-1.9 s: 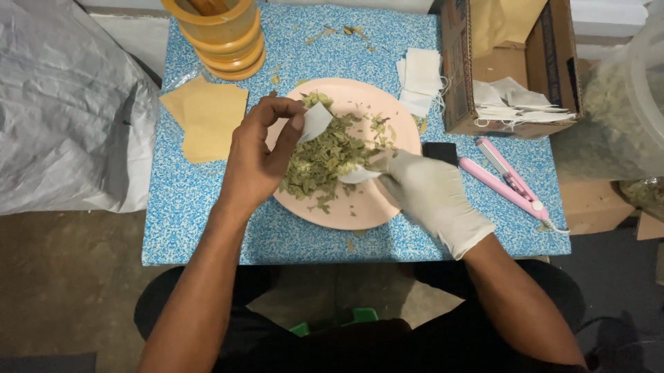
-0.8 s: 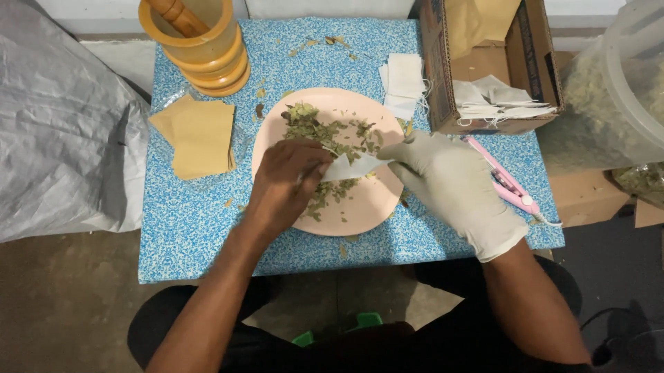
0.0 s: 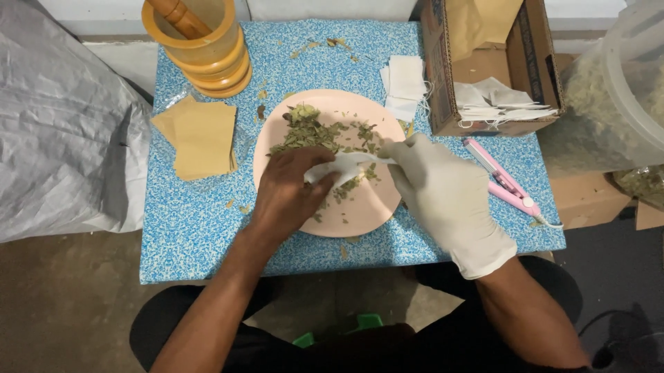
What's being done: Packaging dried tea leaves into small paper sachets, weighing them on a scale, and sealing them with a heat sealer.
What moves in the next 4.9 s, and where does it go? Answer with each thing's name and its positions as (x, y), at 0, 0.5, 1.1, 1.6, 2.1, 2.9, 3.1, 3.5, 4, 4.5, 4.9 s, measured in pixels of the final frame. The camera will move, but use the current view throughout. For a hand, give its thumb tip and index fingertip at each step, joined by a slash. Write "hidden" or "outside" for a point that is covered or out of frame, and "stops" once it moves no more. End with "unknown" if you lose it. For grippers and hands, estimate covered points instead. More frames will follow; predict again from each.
white paper tea sachet: (327, 173) (312, 153) (316, 148) (350, 153) (348, 149) (441, 145) (442, 151) stops
white plastic spoon: (371, 159) (354, 161) (342, 189) (349, 196) stops
left hand: (334, 174)/(331, 157) (305, 146)/(298, 141) (302, 145)/(307, 132) (332, 155)/(340, 133) (325, 152)/(313, 106) (304, 141)/(318, 110) (302, 143)/(319, 113) (304, 141)/(320, 116) (303, 139)/(318, 114) stops
right hand: (392, 163)/(387, 153) (371, 167)/(365, 157) (353, 190)/(356, 181) (366, 152)/(368, 147) (368, 147)/(371, 139) (464, 145)/(464, 137) (460, 152)/(459, 143) (453, 159)/(450, 148) (455, 160)/(454, 145) stops

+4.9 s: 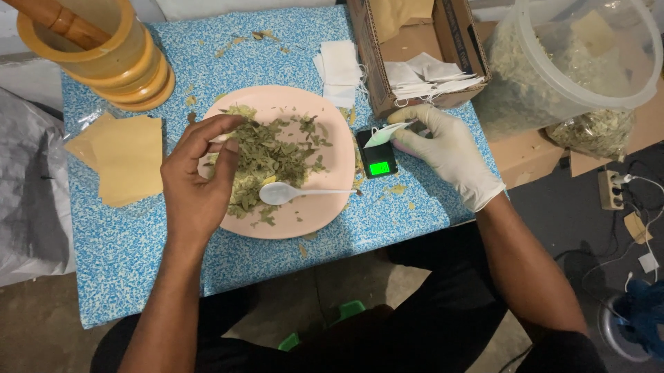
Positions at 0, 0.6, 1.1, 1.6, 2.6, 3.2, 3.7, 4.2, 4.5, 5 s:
white paper tea sachet: (384, 135) (383, 135) (383, 132) (383, 132) (297, 144) (251, 150) (230, 155) (244, 160) (257, 167) (250, 168)
white plastic spoon: (297, 193) (297, 193) (297, 193) (297, 193) (297, 193) (297, 193) (295, 191) (336, 173) (321, 166) (319, 166)
left hand: (229, 141)/(236, 113) (230, 145)/(239, 115) (231, 143)/(241, 117) (233, 144)/(242, 117) (299, 181)/(276, 132) (254, 162)/(245, 136) (247, 164)/(228, 145) (253, 169)/(241, 155) (269, 181)/(256, 161) (260, 182)/(248, 163)
right hand: (395, 138)/(393, 123) (395, 139)/(391, 123) (394, 139)/(390, 123) (392, 139)/(389, 123) (316, 141)/(320, 137) (295, 163)/(302, 143) (312, 191)/(316, 188) (353, 169)/(356, 168) (338, 165)/(339, 164) (343, 163)/(339, 160)

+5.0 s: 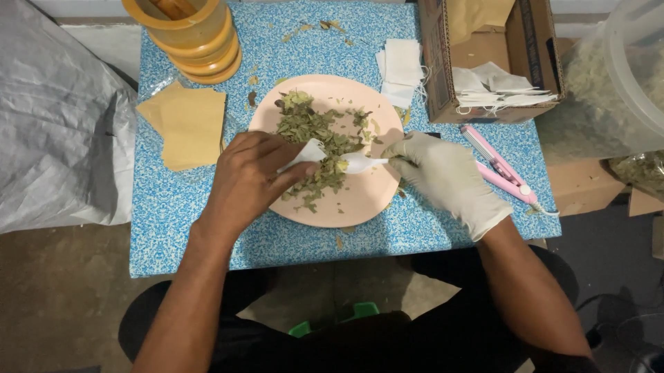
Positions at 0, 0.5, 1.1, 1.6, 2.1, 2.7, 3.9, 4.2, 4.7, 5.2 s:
white paper tea sachet: (307, 154) (320, 167) (323, 164) (333, 159) (332, 168) (336, 175) (307, 154) (318, 165) (324, 174) (316, 172)
white plastic spoon: (369, 163) (390, 150) (385, 149) (387, 151) (380, 157) (380, 160) (395, 140) (391, 150) (379, 161) (383, 161)
left hand: (315, 169)/(305, 149) (325, 177)/(322, 158) (324, 176)/(329, 149) (321, 173)/(331, 138) (318, 174)/(330, 138) (330, 184)/(338, 150) (314, 161)/(306, 153) (310, 176)/(320, 154) (325, 178)/(330, 162) (330, 178)/(331, 160)
right hand: (394, 163)/(389, 160) (421, 147)/(412, 140) (414, 145)/(404, 140) (419, 150)/(404, 139) (409, 157)/(398, 143) (409, 160)/(389, 153) (426, 144)/(412, 131) (424, 151)/(408, 137) (408, 161)/(392, 152) (413, 160)/(395, 154)

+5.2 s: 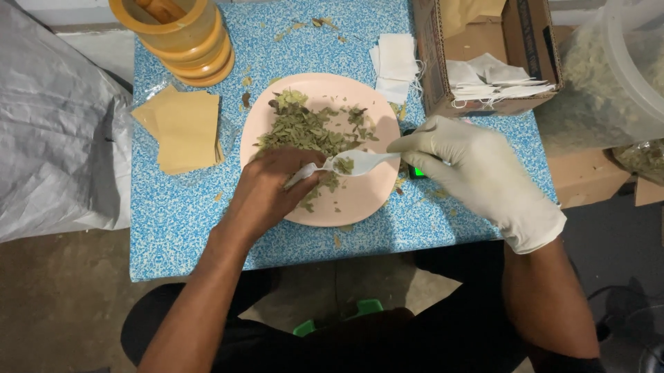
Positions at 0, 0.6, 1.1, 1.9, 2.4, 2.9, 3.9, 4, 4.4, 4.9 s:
white paper tea sachet: (309, 172) (325, 176) (330, 173) (310, 157) (305, 143) (320, 145) (432, 134) stops
white plastic spoon: (375, 159) (370, 167) (358, 159) (339, 140) (347, 138) (350, 142) (358, 152) stops
left hand: (323, 178)/(324, 160) (313, 178)/(330, 159) (333, 187)/(336, 154) (317, 169)/(308, 130) (308, 159)/(288, 103) (328, 158)/(280, 97) (304, 139)/(258, 74) (304, 141)/(258, 77) (304, 144)/(265, 78) (307, 145)/(271, 80)
right hand: (406, 157)/(387, 151) (398, 170)/(384, 158) (378, 148)/(364, 153) (360, 114)/(374, 143) (372, 153)/(369, 141) (341, 154)/(349, 144) (448, 137)/(453, 132) stops

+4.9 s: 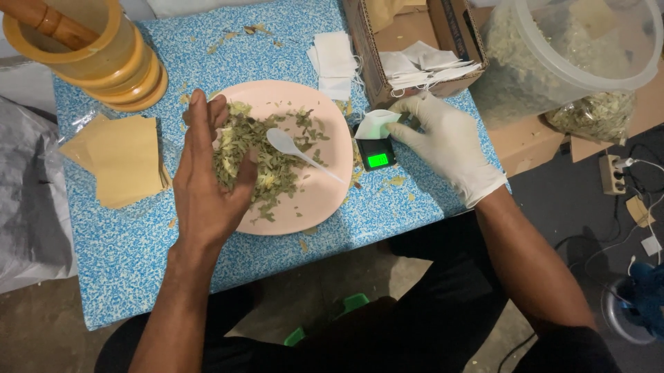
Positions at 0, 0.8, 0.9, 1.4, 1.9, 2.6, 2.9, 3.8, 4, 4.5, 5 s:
white paper tea sachet: (376, 125) (377, 122) (380, 118) (379, 127) (380, 126) (378, 125) (378, 124) (334, 151) (321, 161) (305, 156) (302, 155)
pink heat sealer: (414, 146) (414, 146) (414, 146) (414, 146) (414, 146) (414, 146) (414, 146) (414, 146) (414, 146) (414, 146) (430, 141)
left hand: (248, 153)/(192, 93) (253, 155)/(203, 96) (253, 155)/(205, 96) (253, 156)/(206, 97) (253, 157)/(207, 97) (255, 158)/(208, 97) (255, 158)/(209, 97) (318, 183)/(304, 135) (319, 183)/(308, 136) (295, 164)/(296, 151) (292, 163)/(286, 133)
right hand: (388, 127)/(394, 115) (391, 122)/(395, 115) (400, 121)/(401, 117) (389, 128)/(396, 117) (390, 128)/(395, 112) (390, 129)/(394, 114) (389, 129)/(394, 113) (354, 145)/(351, 136) (342, 155)/(336, 145) (391, 130)/(396, 115) (417, 151)/(441, 116)

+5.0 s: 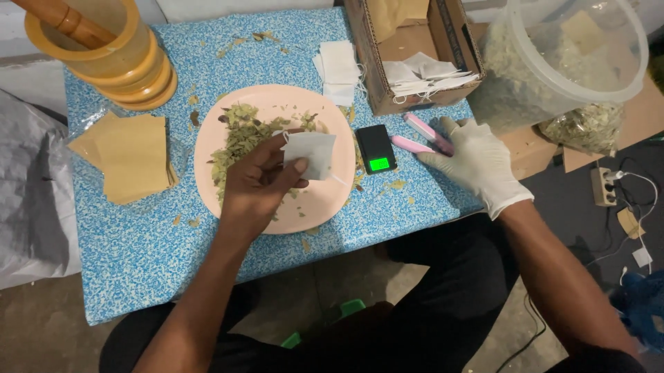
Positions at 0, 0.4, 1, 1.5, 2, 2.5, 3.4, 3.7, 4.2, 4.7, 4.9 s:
white paper tea sachet: (309, 155) (308, 155) (301, 150) (283, 140) (286, 145) (294, 153) (298, 157) stops
pink heat sealer: (434, 144) (433, 143) (433, 136) (368, 130) (323, 134) (314, 136) stops
left hand: (300, 163)/(295, 134) (297, 161)/(294, 127) (293, 158)/(288, 126) (275, 145)/(253, 102) (284, 152)/(271, 111) (289, 154)/(284, 119) (295, 160)/(291, 127) (288, 154)/(289, 127) (288, 153)/(283, 126) stops
right hand: (418, 156)/(442, 123) (417, 160)/(429, 129) (427, 149)/(421, 113) (369, 151)/(357, 117) (334, 151)/(324, 128) (328, 156)/(316, 127) (327, 153)/(316, 124) (331, 155)/(316, 122) (325, 161)/(317, 125) (328, 154)/(319, 123) (326, 155)/(319, 127)

